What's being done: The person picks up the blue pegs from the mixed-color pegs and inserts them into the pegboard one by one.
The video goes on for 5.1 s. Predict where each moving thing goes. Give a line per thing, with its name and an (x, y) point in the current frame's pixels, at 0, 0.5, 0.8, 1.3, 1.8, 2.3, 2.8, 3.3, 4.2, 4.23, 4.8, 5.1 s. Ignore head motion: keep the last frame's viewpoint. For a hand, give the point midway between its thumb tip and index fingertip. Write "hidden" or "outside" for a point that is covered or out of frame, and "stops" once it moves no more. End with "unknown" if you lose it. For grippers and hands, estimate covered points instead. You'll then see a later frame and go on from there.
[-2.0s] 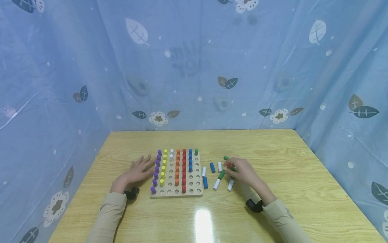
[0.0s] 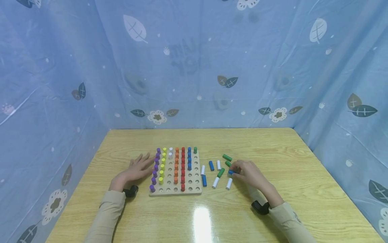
blue peg: (231, 172) (224, 169) (220, 167) (213, 164) (206, 163) (201, 164) (196, 165) (192, 167) (191, 173) stops
right hand: (233, 175) (225, 170) (221, 168) (213, 165) (207, 164) (200, 166) (197, 168) (194, 170) (191, 174) (191, 174) (191, 174) (194, 170)

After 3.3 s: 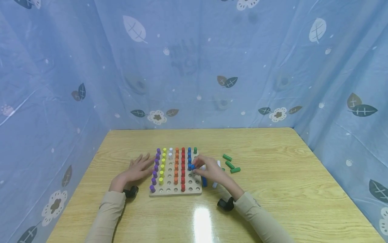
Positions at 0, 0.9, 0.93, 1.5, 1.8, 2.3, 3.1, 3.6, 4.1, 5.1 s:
right hand: (194, 170) (191, 174) (191, 174) (191, 174) (194, 170) (203, 164) (210, 164) stops

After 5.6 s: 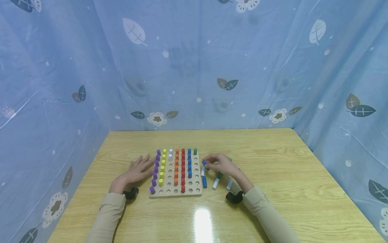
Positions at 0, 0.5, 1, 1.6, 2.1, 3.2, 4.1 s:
blue peg: (206, 165) (201, 167) (197, 172) (192, 178) (191, 180) stops
right hand: (205, 164) (201, 167) (199, 172) (193, 178) (191, 181) (199, 181) (204, 182)

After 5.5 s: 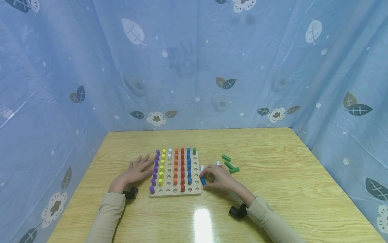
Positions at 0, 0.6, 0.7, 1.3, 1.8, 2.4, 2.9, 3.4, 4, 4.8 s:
blue peg: (204, 181) (203, 180) (203, 179) (202, 175) (201, 172) (197, 172) (194, 175) (192, 179) (191, 184) (190, 186)
right hand: (202, 184) (202, 183) (202, 183) (201, 178) (200, 174) (197, 174) (193, 177) (192, 181) (190, 186) (189, 188)

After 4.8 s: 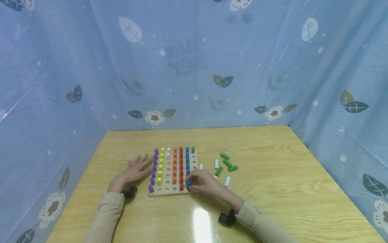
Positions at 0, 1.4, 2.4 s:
right hand: (188, 187) (190, 186) (209, 168)

